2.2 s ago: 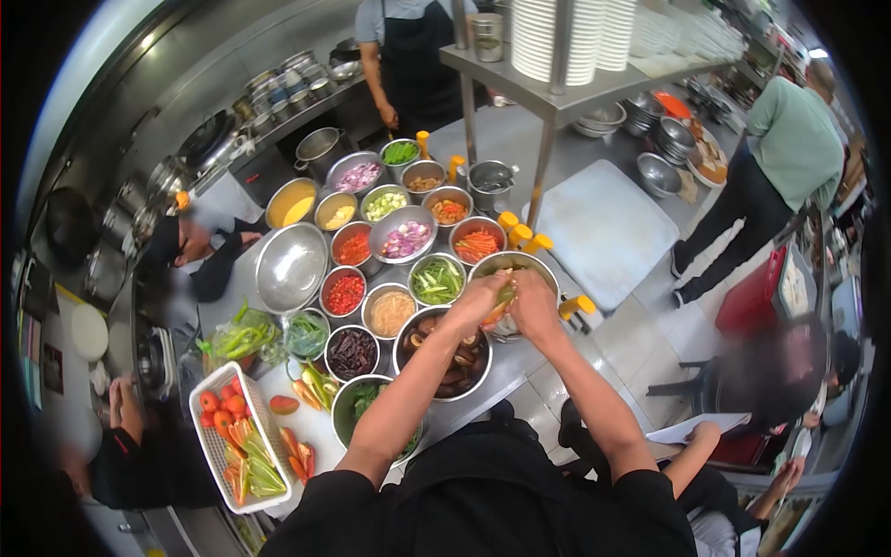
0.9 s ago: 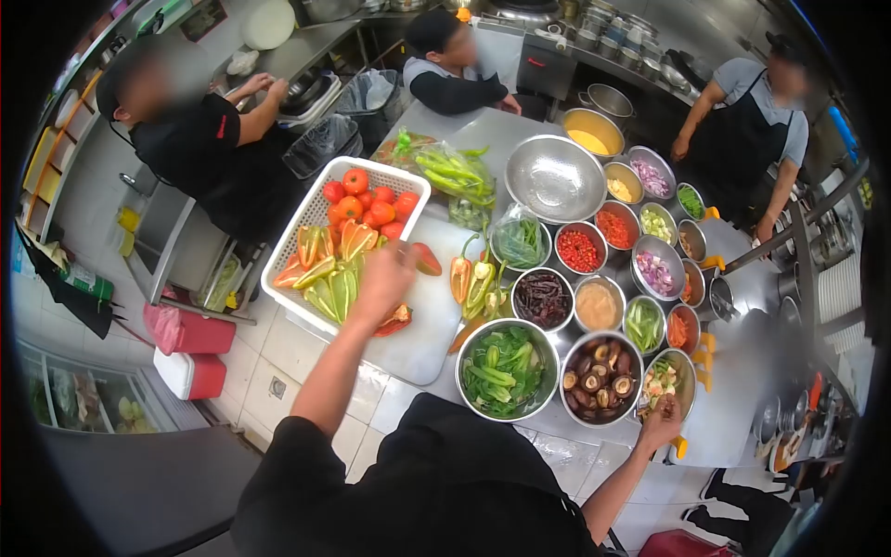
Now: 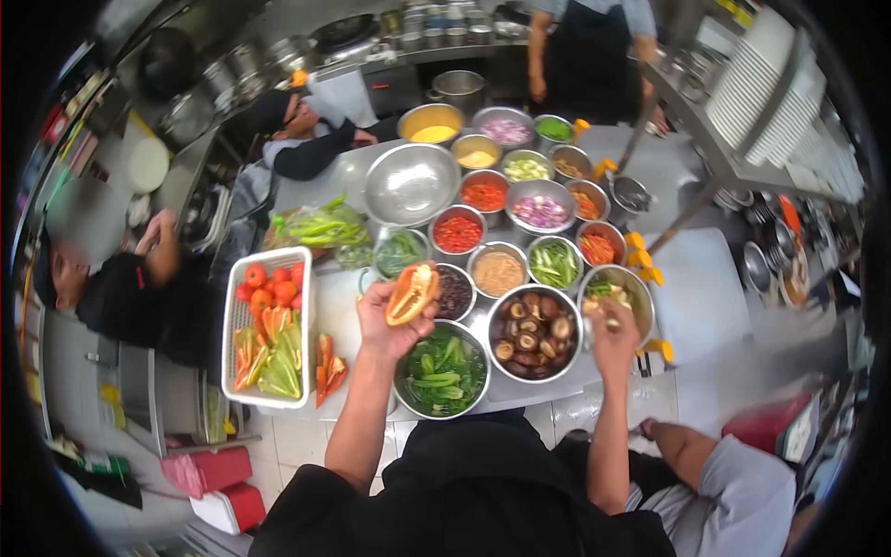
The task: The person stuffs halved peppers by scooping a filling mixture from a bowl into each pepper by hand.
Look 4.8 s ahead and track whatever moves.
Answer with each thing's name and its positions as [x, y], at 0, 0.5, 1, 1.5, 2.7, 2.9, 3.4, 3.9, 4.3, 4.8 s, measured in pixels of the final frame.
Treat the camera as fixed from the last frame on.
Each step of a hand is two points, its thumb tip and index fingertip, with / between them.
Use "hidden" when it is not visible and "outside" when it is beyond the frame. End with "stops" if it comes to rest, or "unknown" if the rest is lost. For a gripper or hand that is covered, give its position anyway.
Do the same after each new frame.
red-orange pepper half: [412, 294] [560, 323] [602, 317] [602, 317] [601, 303] [603, 305] [607, 279] [633, 291] [624, 276] [648, 303]
left hand: [391, 278]/[430, 263] [571, 277]/[591, 292] [610, 288]/[615, 308] [621, 286]/[621, 308] [619, 280]/[624, 278] [621, 284]/[624, 279] [620, 252]/[625, 248] [648, 288]/[646, 268] [644, 271]/[635, 262] [651, 302]/[663, 277]
right hand: [593, 310]/[605, 297] [574, 312]/[588, 289] [610, 307]/[614, 296] [616, 306]/[622, 303] [610, 297]/[610, 298] [612, 296]/[607, 299] [624, 312]/[626, 309] [629, 304]/[633, 297] [634, 314]/[634, 315] [650, 297]/[639, 290]

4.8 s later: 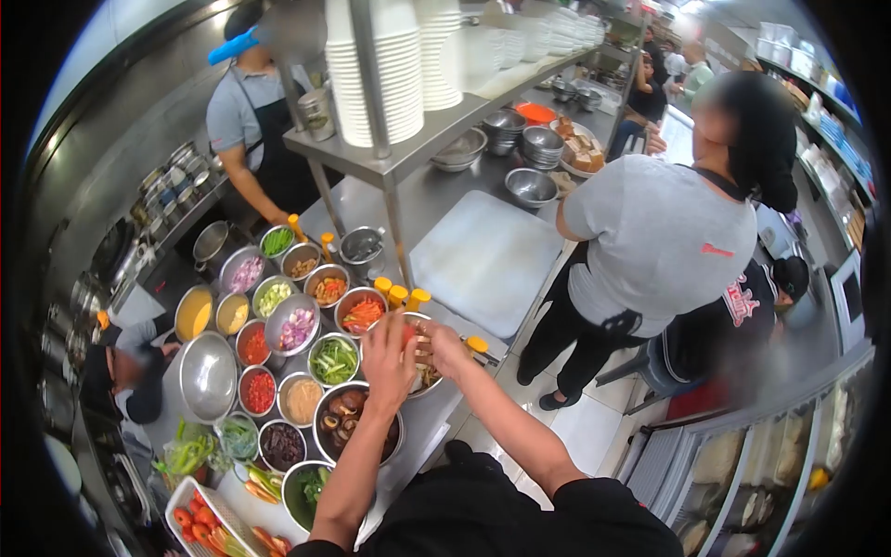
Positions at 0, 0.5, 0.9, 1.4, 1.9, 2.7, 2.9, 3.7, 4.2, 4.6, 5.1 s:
red-orange pepper half: [409, 337] [255, 437] [209, 556] hidden hidden hidden hidden hidden hidden hidden hidden
yellow-orange pepper half: [259, 492] [259, 492] [259, 492] [258, 491] [233, 499] [373, 408] [389, 392] [381, 385] [370, 391] [369, 379] [389, 373]
left hand: [409, 336]/[398, 311] [233, 432]/[243, 422] [191, 550]/[198, 551] [253, 489]/[240, 486] [218, 484]/[218, 472] [348, 365]/[371, 362] [373, 354]/[392, 359] [376, 356]/[393, 370] [370, 362]/[387, 378] [358, 349]/[383, 358] [372, 336]/[394, 338]
right hand: [421, 322]/[409, 324] [422, 342]/[424, 342] [412, 350]/[417, 341] [409, 364]/[414, 352] [397, 375]/[396, 363] [367, 389]/[368, 366] [384, 368]/[389, 365] [395, 360]/[393, 362] [389, 367]/[386, 368] [407, 348]/[402, 339] [383, 353]/[384, 352]

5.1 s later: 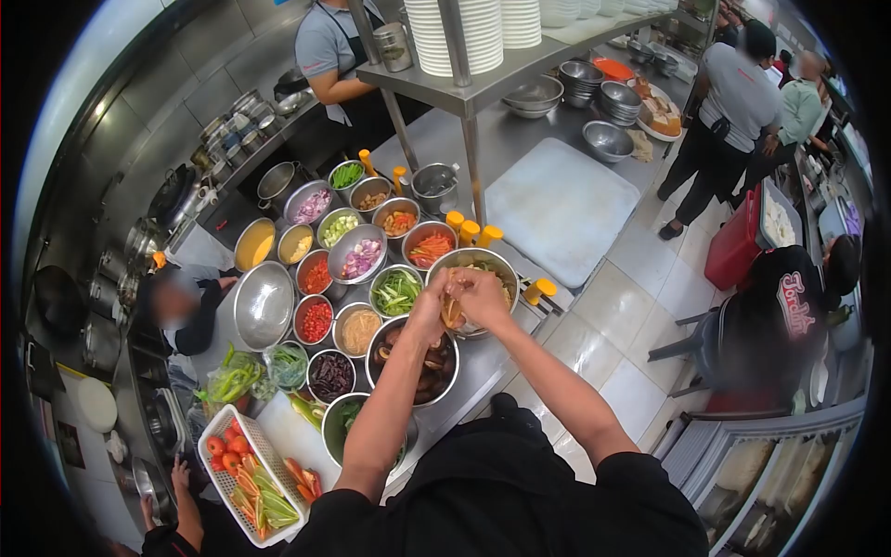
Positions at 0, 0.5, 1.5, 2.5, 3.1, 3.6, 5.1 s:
yellow-orange pepper half: [452, 306] [454, 290] [458, 257] [240, 437] hidden hidden hidden
green pepper half: [303, 408] [303, 408] [303, 408] [303, 408] [303, 408] [290, 416] [440, 322]
left hand: [440, 267]/[462, 271] [441, 257]/[456, 254] [461, 253]/[436, 231] [222, 438]/[232, 433] [278, 424]/[271, 421] [292, 413]/[282, 413] [430, 281]/[445, 284]
right hand: [449, 285]/[450, 285] [484, 271]/[485, 271] [490, 283]/[485, 274] [480, 284]/[481, 281] [477, 291]/[482, 283] [481, 296]/[483, 290] [444, 301]/[443, 290]

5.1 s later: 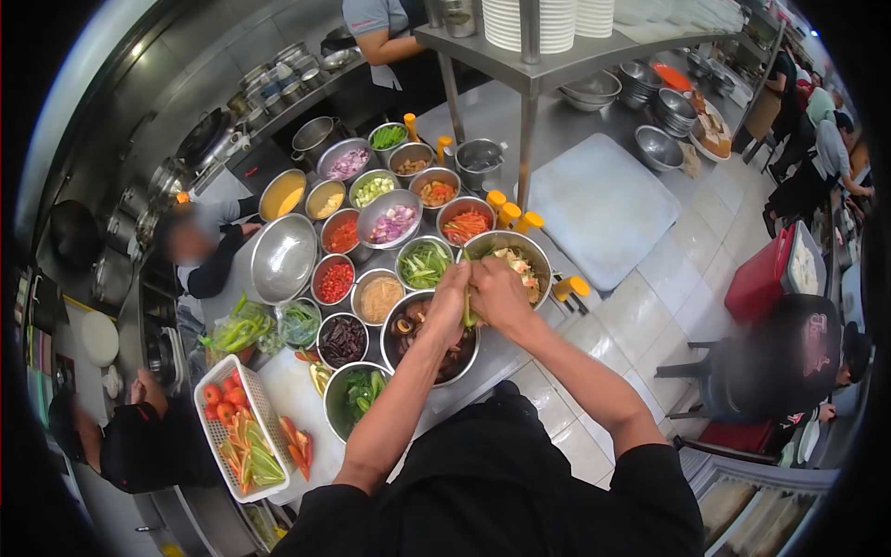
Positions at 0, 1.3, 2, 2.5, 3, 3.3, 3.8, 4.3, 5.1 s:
green pepper half: [468, 304] [470, 295] [474, 289] [489, 253] [398, 281] [238, 398] [225, 440] hidden hidden
pale green pepper half: [322, 377] [322, 377] [322, 377] [322, 377] [322, 377] [322, 377] [322, 377] [320, 372] [448, 303]
left hand: [465, 260]/[479, 265] [467, 255]/[486, 271] [468, 243]/[490, 251] [493, 246]/[469, 227] [385, 268]/[398, 266] [215, 392]/[226, 391] [224, 431]/[215, 431] [316, 375]/[306, 376] [449, 287]/[463, 270]
right hand: [475, 283]/[476, 271] [474, 261]/[481, 268] [477, 267]/[475, 271] [516, 269]/[518, 261] [516, 257]/[518, 245] [495, 282]/[501, 274] [501, 278]/[508, 265] [494, 286]/[499, 278] [470, 290]/[473, 262]

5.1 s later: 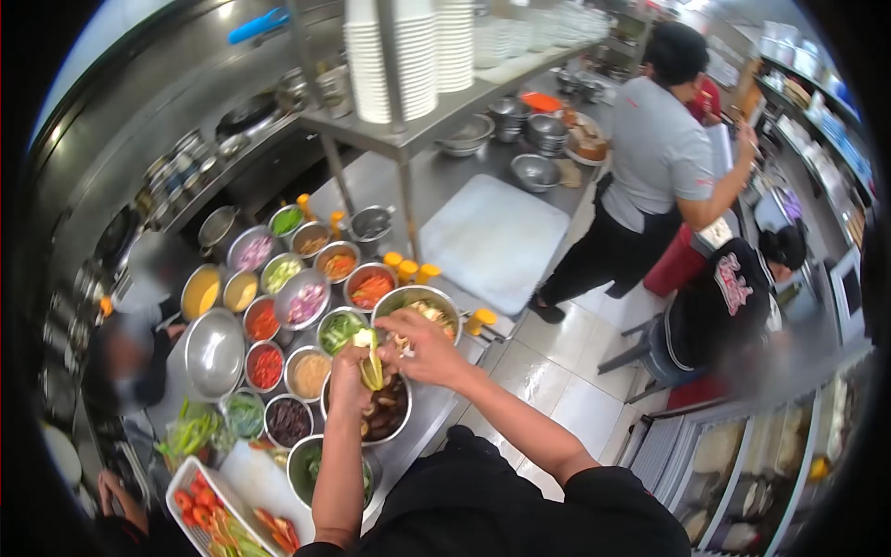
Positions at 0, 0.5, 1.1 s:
pale green pepper half: [370, 362] [425, 336] [413, 354]
left hand: [367, 347]/[376, 330] [420, 304]/[424, 298] [404, 315]/[420, 324]
right hand: [385, 345]/[381, 320] [430, 323]/[429, 298] [421, 333]/[423, 324]

